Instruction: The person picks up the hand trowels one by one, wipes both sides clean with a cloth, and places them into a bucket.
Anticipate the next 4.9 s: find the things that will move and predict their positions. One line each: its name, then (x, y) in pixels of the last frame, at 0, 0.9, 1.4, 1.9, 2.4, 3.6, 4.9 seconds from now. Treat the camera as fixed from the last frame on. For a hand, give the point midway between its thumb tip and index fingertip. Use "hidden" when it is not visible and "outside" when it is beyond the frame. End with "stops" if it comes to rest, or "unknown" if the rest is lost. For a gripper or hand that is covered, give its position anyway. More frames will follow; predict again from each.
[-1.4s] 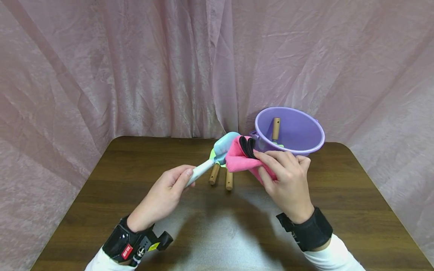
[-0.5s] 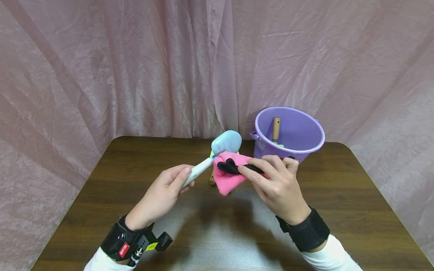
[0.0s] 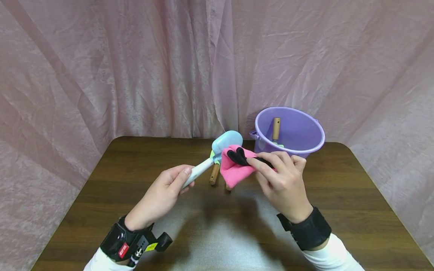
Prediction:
light blue hand trowel: (213, 158) (215, 159) (215, 157) (215, 158) (219, 162) (206, 162) (195, 156)
pink cloth with black trim: (239, 165) (261, 154) (257, 163) (245, 179) (242, 185) (254, 171) (256, 165)
left hand: (193, 173) (194, 172) (195, 171) (196, 171) (198, 173) (184, 167) (173, 162)
right hand: (251, 163) (266, 151) (260, 156) (246, 168) (241, 172) (255, 162) (259, 159)

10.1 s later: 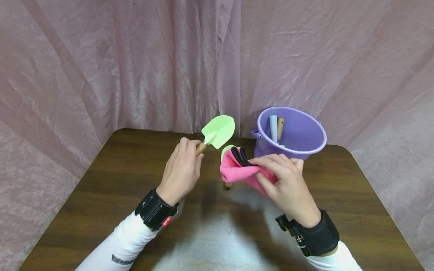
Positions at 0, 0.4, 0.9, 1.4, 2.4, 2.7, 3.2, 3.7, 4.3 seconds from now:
pink cloth with black trim: (244, 169) (238, 165) (231, 169) (242, 157) (259, 150) (259, 148) (257, 147) (239, 155) (242, 154)
green trowel with wooden handle: (210, 139) (214, 144) (210, 164) (216, 157) (215, 150) (215, 152) (218, 155) (219, 163) (220, 161)
left hand: (199, 150) (199, 154) (204, 165) (201, 164) (198, 159) (199, 161) (202, 165) (207, 170) (206, 169)
right hand: (250, 168) (249, 165) (241, 168) (256, 159) (268, 152) (269, 151) (267, 152) (253, 161) (255, 159)

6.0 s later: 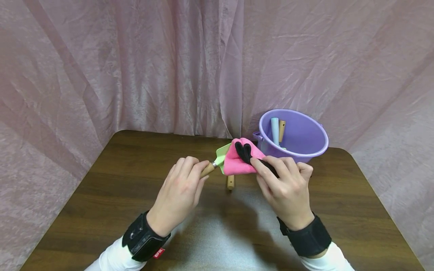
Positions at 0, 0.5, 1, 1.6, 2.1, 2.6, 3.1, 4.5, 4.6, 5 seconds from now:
pink cloth with black trim: (243, 157) (236, 164) (239, 162) (249, 156) (258, 150) (251, 154) (237, 165) (241, 170) (244, 167) (253, 160)
right hand: (255, 163) (248, 168) (251, 166) (259, 160) (269, 156) (261, 159) (247, 168) (251, 168) (255, 166) (265, 160)

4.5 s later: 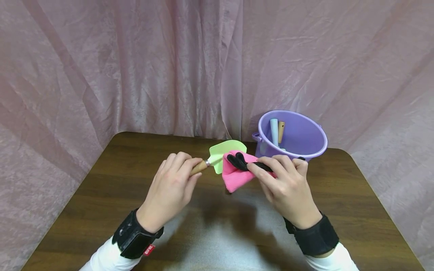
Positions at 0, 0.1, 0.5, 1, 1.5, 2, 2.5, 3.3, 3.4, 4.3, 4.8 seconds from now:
pink cloth with black trim: (240, 169) (243, 167) (252, 160) (258, 153) (248, 156) (235, 163) (233, 167) (248, 157) (250, 156) (239, 161) (229, 171)
green trowel with wooden handle: (215, 159) (215, 159) (216, 162) (217, 163) (221, 168) (217, 175) (212, 176) (219, 164) (218, 164) (211, 155) (209, 172)
left hand: (199, 167) (199, 167) (199, 169) (201, 171) (206, 176) (208, 177) (207, 176) (202, 172) (201, 172) (199, 167) (207, 174)
right hand: (250, 168) (254, 166) (264, 160) (269, 155) (259, 160) (249, 168) (244, 171) (258, 162) (259, 161) (252, 166) (242, 174)

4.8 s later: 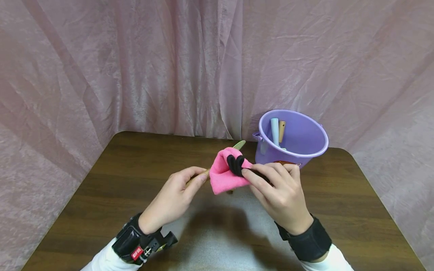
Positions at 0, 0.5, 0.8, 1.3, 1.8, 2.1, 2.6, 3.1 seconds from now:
pink cloth with black trim: (230, 171) (235, 169) (244, 160) (260, 157) (263, 157) (256, 157) (234, 167) hidden
green trowel with wooden handle: (210, 172) (215, 175) (221, 170) (221, 167) (220, 166) (221, 167) (216, 171) hidden
right hand: (243, 175) (249, 169) (255, 164) (266, 156) (268, 155) (262, 160) (248, 171) unknown

